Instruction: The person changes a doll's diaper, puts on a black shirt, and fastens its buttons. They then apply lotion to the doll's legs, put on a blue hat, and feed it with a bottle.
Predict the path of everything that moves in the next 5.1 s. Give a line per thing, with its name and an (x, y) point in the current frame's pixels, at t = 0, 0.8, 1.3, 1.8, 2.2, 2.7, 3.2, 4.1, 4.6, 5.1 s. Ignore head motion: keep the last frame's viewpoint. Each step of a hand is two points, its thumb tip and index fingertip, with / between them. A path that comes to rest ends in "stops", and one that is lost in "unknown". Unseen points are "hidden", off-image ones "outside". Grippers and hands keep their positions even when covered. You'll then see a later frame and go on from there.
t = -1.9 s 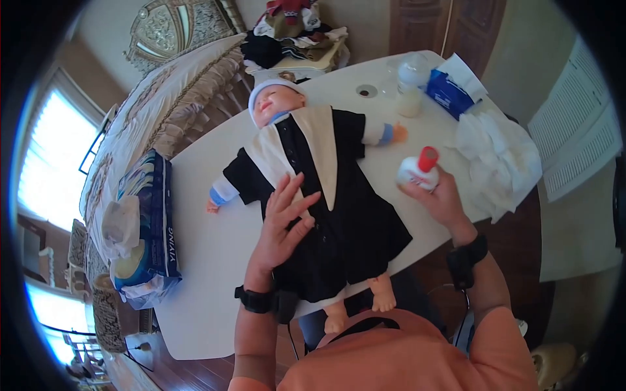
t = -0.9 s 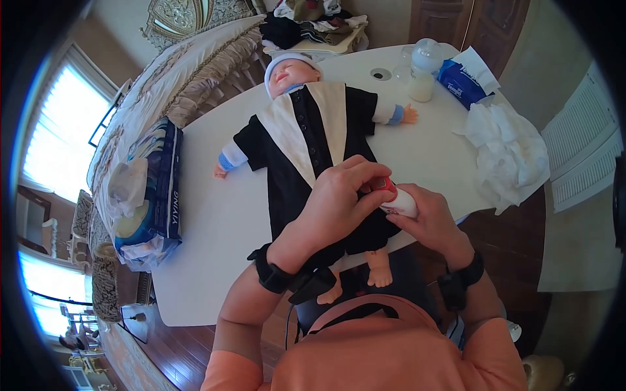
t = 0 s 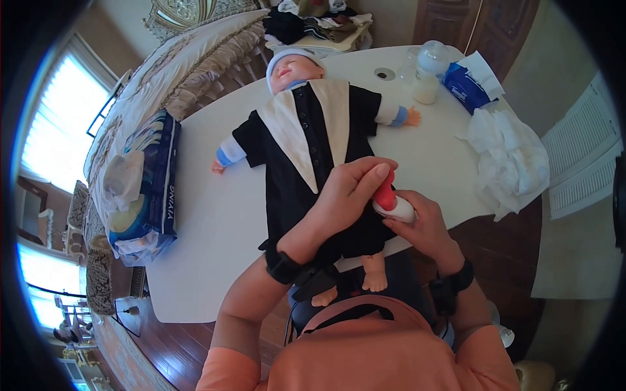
white lotion bottle with red cap: (393, 204) (428, 215) (433, 244) (423, 233) (416, 222) (421, 224) (415, 228) stops
left hand: (386, 168)/(394, 170) (360, 236)/(374, 221) (344, 224)/(355, 214) (325, 220)/(331, 205) (323, 219)/(330, 204) (322, 218)/(330, 205) (321, 218)/(328, 206) stops
right hand: (387, 222)/(392, 195) (425, 234)/(431, 205) (442, 258)/(441, 227) (433, 243)/(440, 207) (424, 226)/(435, 191) (434, 214)/(442, 196) (417, 231)/(443, 193) (421, 229)/(438, 207) stops

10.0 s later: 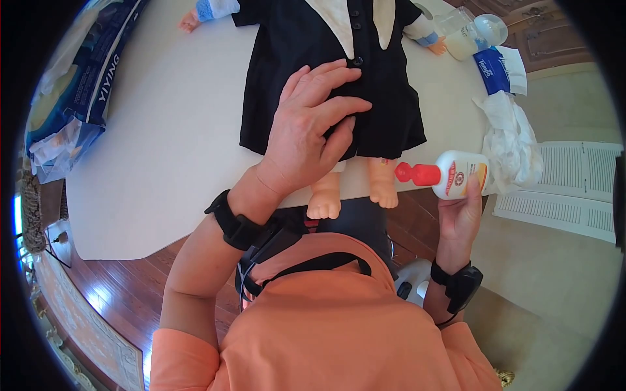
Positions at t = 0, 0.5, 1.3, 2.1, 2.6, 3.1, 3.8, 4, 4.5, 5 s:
white lotion bottle with red cap: (456, 175) (453, 178) (459, 180) (452, 174) (452, 173) (452, 172) (449, 172) (448, 174) (463, 169) (466, 163)
left hand: (345, 121)/(359, 109) (345, 120)/(360, 108) (344, 121)/(360, 108) (340, 120)/(360, 107) (340, 120)/(360, 107) (344, 121)/(359, 109) (344, 121)/(359, 109) (341, 119)/(361, 107) (365, 113)/(382, 101) (366, 115)/(386, 98)
right hand: (472, 177)/(469, 160) (475, 176)/(465, 159) (470, 184)/(482, 170) (469, 175)/(474, 160) unknown

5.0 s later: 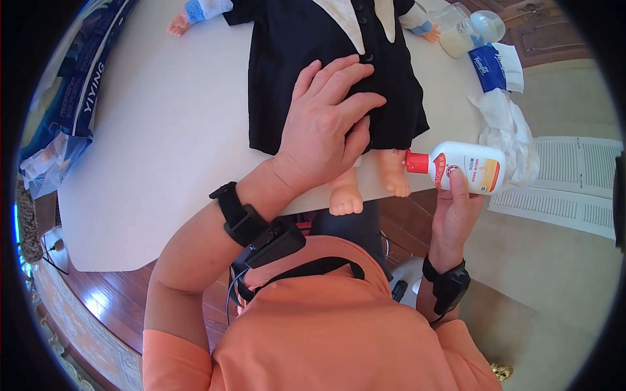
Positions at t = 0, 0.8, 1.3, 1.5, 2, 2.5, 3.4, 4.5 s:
right hand: (457, 170)/(468, 152) (456, 170)/(469, 154) (455, 170)/(468, 153) (458, 171)/(470, 153) (466, 174)/(476, 156) (475, 171)/(470, 153) (476, 170)/(469, 151) (472, 163)/(464, 145)

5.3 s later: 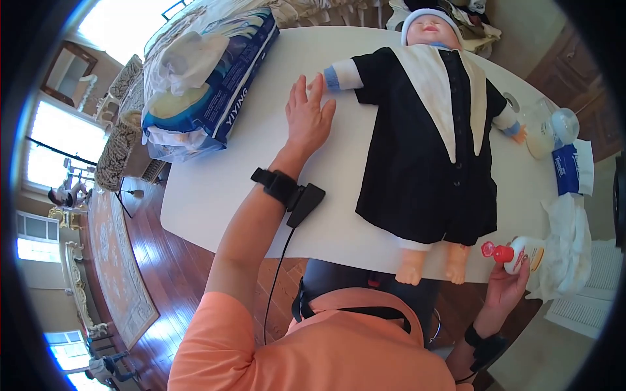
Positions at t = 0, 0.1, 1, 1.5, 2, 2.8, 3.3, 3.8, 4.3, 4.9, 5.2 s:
white lotion bottle with red cap: (520, 254) (521, 252) (531, 229) (543, 231) (547, 231) (550, 258) (553, 258) (549, 232) (555, 238) (557, 245) (557, 243)
left hand: (331, 102)/(319, 75) (331, 101)/(318, 73) (462, 199)/(490, 170) (504, 252)/(525, 211) (510, 211)/(524, 192) (518, 137)/(523, 130) (518, 162)/(527, 153) (509, 228)/(518, 218) (506, 235)/(517, 222) stops
right hand: (526, 262)/(525, 243) (526, 261)/(525, 242) (541, 234)/(538, 218) (550, 237)/(548, 220) (550, 236)/(552, 221) (551, 261)/(556, 251) (554, 261)/(560, 249) (552, 239)/(556, 220) (554, 242)/(562, 225) (552, 251)/(566, 232) (553, 250)/(565, 230)

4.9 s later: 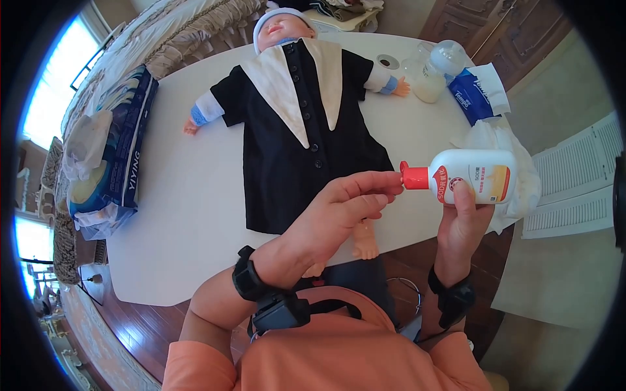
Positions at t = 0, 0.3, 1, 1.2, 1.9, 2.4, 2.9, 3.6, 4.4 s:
white lotion bottle with red cap: (467, 177) (466, 176) (466, 176) (466, 176) (427, 163) (433, 158) (444, 164) (452, 157) (460, 108)
right hand: (461, 186)/(474, 158) (462, 184)/(474, 157) (462, 183)/(475, 157) (462, 182)/(473, 158) (447, 161)/(434, 149) (439, 159)/(426, 148) (440, 156)/(431, 144) (450, 188)/(429, 182) (443, 116)/(460, 115)

